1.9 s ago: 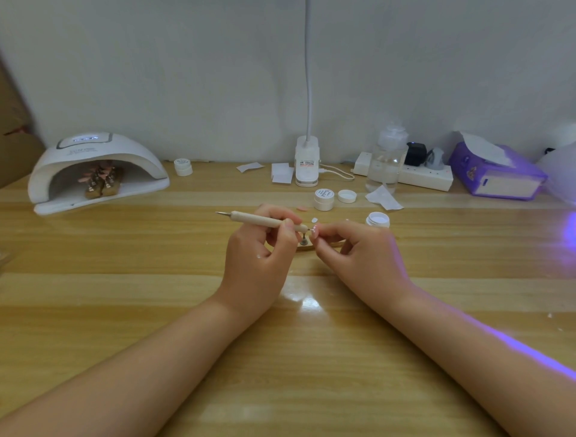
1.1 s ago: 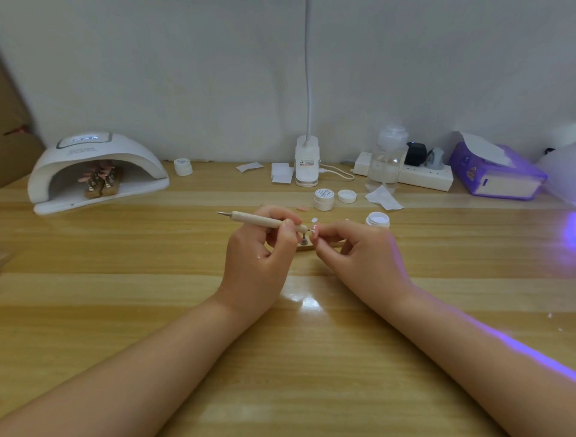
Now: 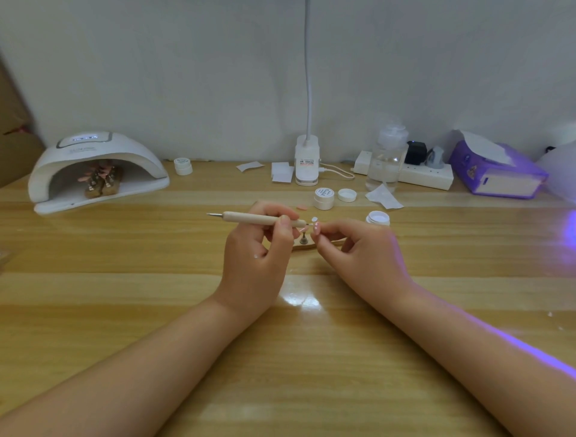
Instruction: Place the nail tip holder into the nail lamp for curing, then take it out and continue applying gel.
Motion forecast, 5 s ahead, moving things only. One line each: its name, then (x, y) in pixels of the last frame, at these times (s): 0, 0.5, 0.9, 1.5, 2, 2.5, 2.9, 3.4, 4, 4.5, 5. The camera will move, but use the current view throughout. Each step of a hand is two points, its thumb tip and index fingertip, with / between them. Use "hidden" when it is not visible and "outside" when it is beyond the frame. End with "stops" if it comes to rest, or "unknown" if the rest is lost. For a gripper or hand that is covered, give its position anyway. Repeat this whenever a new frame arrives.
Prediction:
pink nail tip on metal stand: (317, 229) (317, 229) (317, 229) (316, 229) (317, 229) (322, 223) (327, 218) (335, 224) (332, 229) stops
left hand: (288, 213)/(301, 214) (298, 219)/(309, 221) (298, 218)/(308, 220) (299, 218)/(308, 220) (296, 217)/(306, 219) (282, 207)/(293, 210) (279, 209)/(291, 209) (283, 212)/(293, 213) (288, 213)/(297, 217) stops
right hand: (316, 236)/(310, 234) (317, 235)/(311, 232) (317, 235)/(311, 232) (317, 235)/(311, 230) (317, 235)/(311, 231) (318, 228)/(313, 228) (323, 220)/(318, 218) (334, 228)/(333, 234) (332, 225)/(332, 237) (370, 206)/(375, 206) (366, 227)/(376, 221)

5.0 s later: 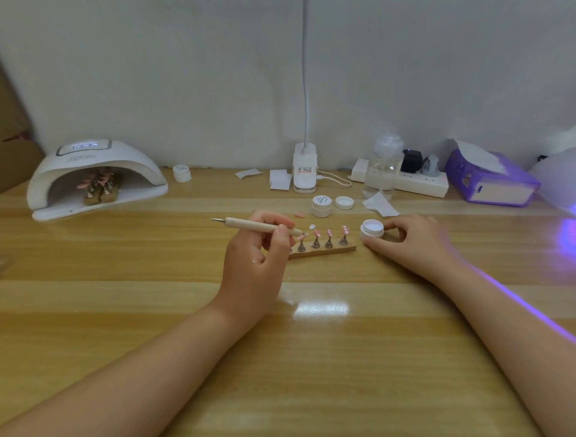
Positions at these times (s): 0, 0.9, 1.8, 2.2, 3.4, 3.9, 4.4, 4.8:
cream dotting tool: (260, 227) (269, 233) (260, 226) (252, 211) (252, 219) (251, 221) stops
open white gel jar: (372, 230) (320, 239) (318, 242) (318, 242) (316, 239) stops
left hand: (287, 223)/(296, 225) (295, 230)/(307, 229) (290, 220)/(300, 224) (271, 202)/(287, 219) (269, 214)/(281, 221) (268, 217)/(280, 222) (267, 214)/(277, 220) (263, 211)/(274, 220)
right hand: (363, 235)/(373, 229) (321, 247)/(338, 233) (318, 249)/(338, 235) (317, 250)/(338, 236) (312, 246)/(334, 234) stops

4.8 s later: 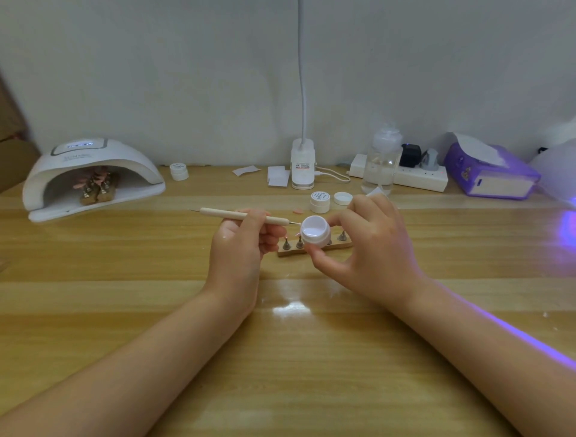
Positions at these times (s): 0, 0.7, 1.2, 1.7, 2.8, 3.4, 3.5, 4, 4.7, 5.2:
open white gel jar: (315, 232) (311, 236) (312, 235) (315, 231) (372, 221) stops
left hand: (260, 208)/(271, 217) (259, 196)/(275, 211) (262, 200)/(274, 217) (268, 210)/(278, 216) (262, 212)/(271, 218) (260, 212)/(269, 216) (258, 211)/(267, 216) (261, 213)/(271, 219) stops
right hand: (311, 239)/(332, 227) (304, 241)/(329, 232) (303, 241)/(331, 234) (306, 240)/(334, 230) (368, 223)/(383, 212) (321, 244)/(318, 242) (322, 244)/(316, 238) (312, 232)/(318, 243) (314, 228)/(321, 243) (316, 240)/(320, 249)

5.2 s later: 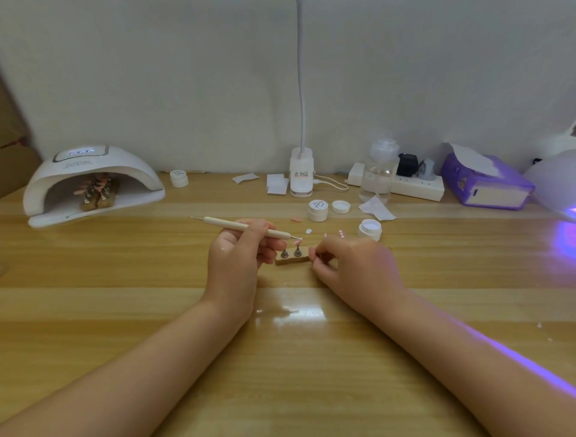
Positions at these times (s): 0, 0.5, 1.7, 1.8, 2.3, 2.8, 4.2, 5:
cream dotting tool: (247, 228) (248, 226) (263, 236) stops
left hand: (262, 222)/(272, 228) (272, 217)/(278, 224) (291, 229)/(299, 232) stops
right hand: (313, 248)/(318, 258) (312, 248)/(310, 250) stops

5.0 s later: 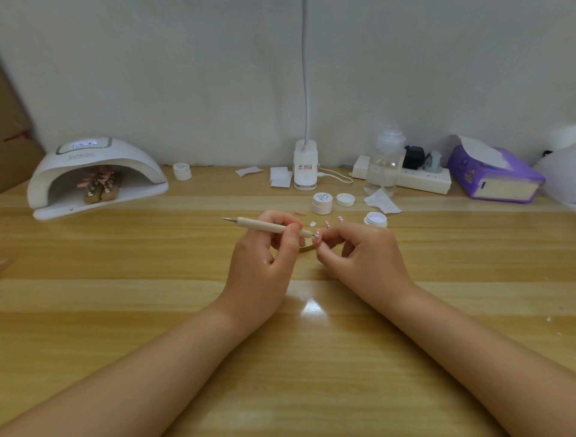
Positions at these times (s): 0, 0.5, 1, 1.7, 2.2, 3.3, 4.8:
cream dotting tool: (270, 227) (263, 225) (271, 227) (271, 227) (271, 228) (244, 218) (246, 218)
left hand: (297, 222)/(304, 227) (293, 215)/(302, 220) (297, 223)/(305, 229) (297, 222)/(305, 228) (297, 222)/(305, 228) (265, 209)/(275, 214) (268, 209)/(277, 216)
right hand: (316, 240)/(312, 239) (318, 239)/(315, 242) (317, 240)/(315, 240) (318, 240)/(316, 240) (318, 240)/(315, 241) (314, 234)/(311, 237) (366, 232)/(380, 219)

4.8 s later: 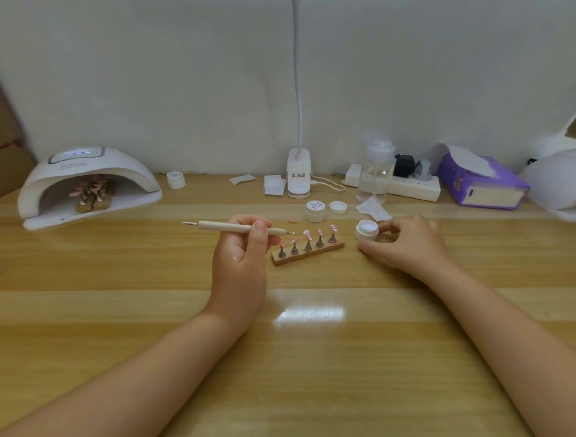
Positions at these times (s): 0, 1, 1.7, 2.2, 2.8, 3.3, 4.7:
cream dotting tool: (239, 228) (258, 234) (254, 231) (237, 223) (239, 229) stops
open white gel jar: (366, 231) (303, 247) (305, 247) (307, 246) (306, 242) (307, 242) (367, 232)
left hand: (261, 218)/(270, 225) (282, 230)/(288, 235) (279, 226)/(285, 234) (261, 212)/(271, 217) (260, 227)/(269, 225) (260, 226)/(268, 225) (247, 218)/(258, 225)
right hand: (358, 240)/(372, 226) (302, 259)/(322, 241) (305, 257)/(324, 242) (305, 256)/(327, 243) (300, 253)/(324, 243) (301, 253)/(324, 244) (362, 229)/(374, 232)

